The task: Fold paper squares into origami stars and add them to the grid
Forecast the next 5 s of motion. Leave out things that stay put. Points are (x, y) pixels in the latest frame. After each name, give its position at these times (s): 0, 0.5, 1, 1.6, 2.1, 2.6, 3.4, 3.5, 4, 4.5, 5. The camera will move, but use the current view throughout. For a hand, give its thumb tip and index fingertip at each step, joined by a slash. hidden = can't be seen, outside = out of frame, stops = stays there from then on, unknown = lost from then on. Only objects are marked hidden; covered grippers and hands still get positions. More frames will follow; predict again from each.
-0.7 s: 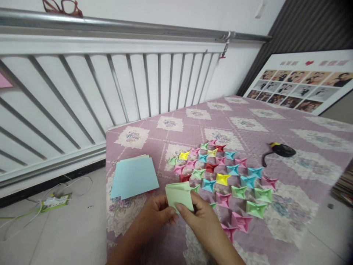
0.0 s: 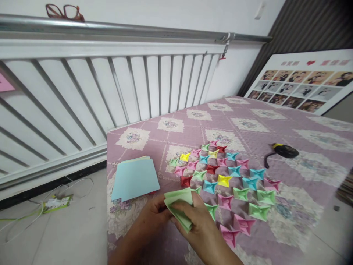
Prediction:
light green folded paper square: (179, 202) (180, 207) (180, 204) (180, 203) (183, 201) (179, 196) (182, 205) (182, 205) (183, 205) (181, 203) (177, 192)
left hand: (182, 209)/(185, 203) (175, 210)/(179, 208) (177, 211)/(182, 201) (176, 209)/(174, 214) (174, 207)/(172, 212) (172, 202)/(171, 207) (172, 208)/(174, 212) (171, 208)/(174, 212) (168, 209)/(173, 211) (169, 209)/(172, 215) (167, 200)/(167, 208)
right hand: (175, 216)/(167, 206) (177, 218)/(168, 203) (178, 215)/(169, 206) (179, 216)/(170, 208) (177, 212)/(171, 207) (182, 208)/(182, 195) (179, 222)/(181, 223) (180, 217)/(182, 222) (179, 212)/(180, 215) (179, 207)/(179, 209) (181, 204)/(184, 199)

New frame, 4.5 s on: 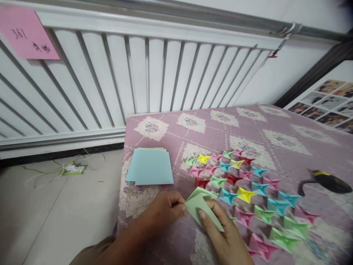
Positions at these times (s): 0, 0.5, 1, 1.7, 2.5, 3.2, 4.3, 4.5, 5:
light green folded paper square: (200, 205) (196, 193) (199, 195) (197, 200) (194, 205) (195, 207) (197, 211) (197, 211) (198, 209)
left hand: (184, 208)/(186, 214) (184, 198)/(182, 205) (191, 202)/(187, 210) (198, 212)/(200, 207) (197, 211)/(197, 212) (198, 211)/(200, 208) (188, 198)/(182, 203) (185, 196)/(180, 204) (196, 220)/(203, 216)
right hand: (199, 209)/(197, 211) (200, 207)/(203, 202) (197, 206)/(195, 210) (200, 204)/(197, 212) (201, 203)/(198, 213) (202, 202)/(197, 208) (199, 202)/(193, 204) (198, 202)/(192, 203) (202, 201)/(197, 205)

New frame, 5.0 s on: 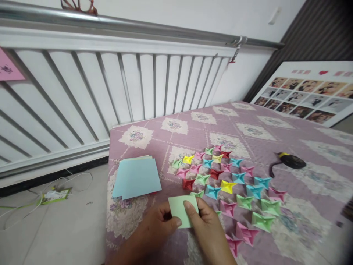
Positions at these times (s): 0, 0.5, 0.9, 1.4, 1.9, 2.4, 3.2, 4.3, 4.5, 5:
light green folded paper square: (183, 210) (172, 194) (171, 194) (171, 195) (173, 197) (173, 196) (176, 192) (171, 196) (171, 197) (170, 208)
left hand: (182, 222)/(189, 215) (174, 206)/(176, 204) (175, 208)/(175, 208) (175, 207)/(175, 201) (176, 208)/(176, 202) (177, 208)/(175, 200) (178, 208)/(178, 210) (173, 206)/(173, 199) (173, 205)/(171, 200) (167, 201)/(164, 203)
right hand: (185, 201)/(183, 207) (174, 208)/(175, 210) (176, 205)/(178, 214) (179, 204)/(182, 213) (185, 201)/(189, 217) (190, 198)/(192, 211) (181, 200)/(182, 212) (166, 214)/(167, 217) (166, 213)/(164, 215) (167, 224)/(164, 226)

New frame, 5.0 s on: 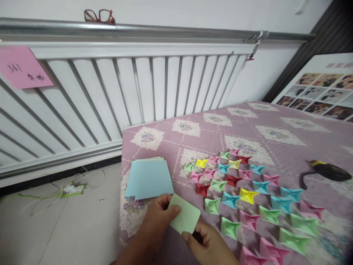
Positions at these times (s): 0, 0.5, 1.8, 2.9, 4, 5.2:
light green folded paper square: (185, 215) (184, 219) (193, 207) (196, 257) outside outside
left hand: (182, 208)/(178, 208) (178, 197)/(173, 209) (194, 219)/(197, 213) outside outside outside
right hand: (182, 232)/(178, 234) (182, 238)/(181, 241) (195, 212)/(198, 227) (193, 242)/(200, 251) outside outside/(173, 261)

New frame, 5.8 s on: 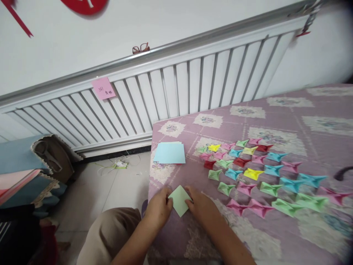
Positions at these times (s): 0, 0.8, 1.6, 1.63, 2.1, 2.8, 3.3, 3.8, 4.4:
left hand: (169, 200)/(171, 197) (172, 197)/(175, 191) (179, 204)/(177, 189) (179, 204)/(177, 189) (178, 204)/(175, 193) (172, 195)/(175, 197) (172, 196)/(174, 199) stops
right hand: (189, 200)/(184, 190) (186, 200)/(185, 194) (186, 198)/(183, 189) (186, 199)/(183, 189) (185, 197)/(184, 193) (188, 198)/(187, 200) (189, 202)/(188, 207) (188, 203)/(186, 208) (190, 204)/(189, 210)

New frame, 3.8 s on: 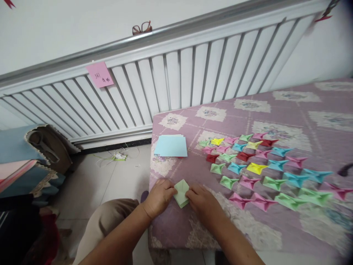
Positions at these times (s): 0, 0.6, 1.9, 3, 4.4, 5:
left hand: (175, 191)/(177, 193) (174, 191)/(178, 193) (178, 200)/(184, 194) (174, 199)/(178, 192) (176, 194)/(173, 188) (178, 196)/(176, 188)
right hand: (191, 196)/(189, 200) (193, 197)/(191, 203) (192, 198)/(190, 203) (184, 217)/(177, 198) (190, 195)/(193, 191) (191, 195)/(192, 190)

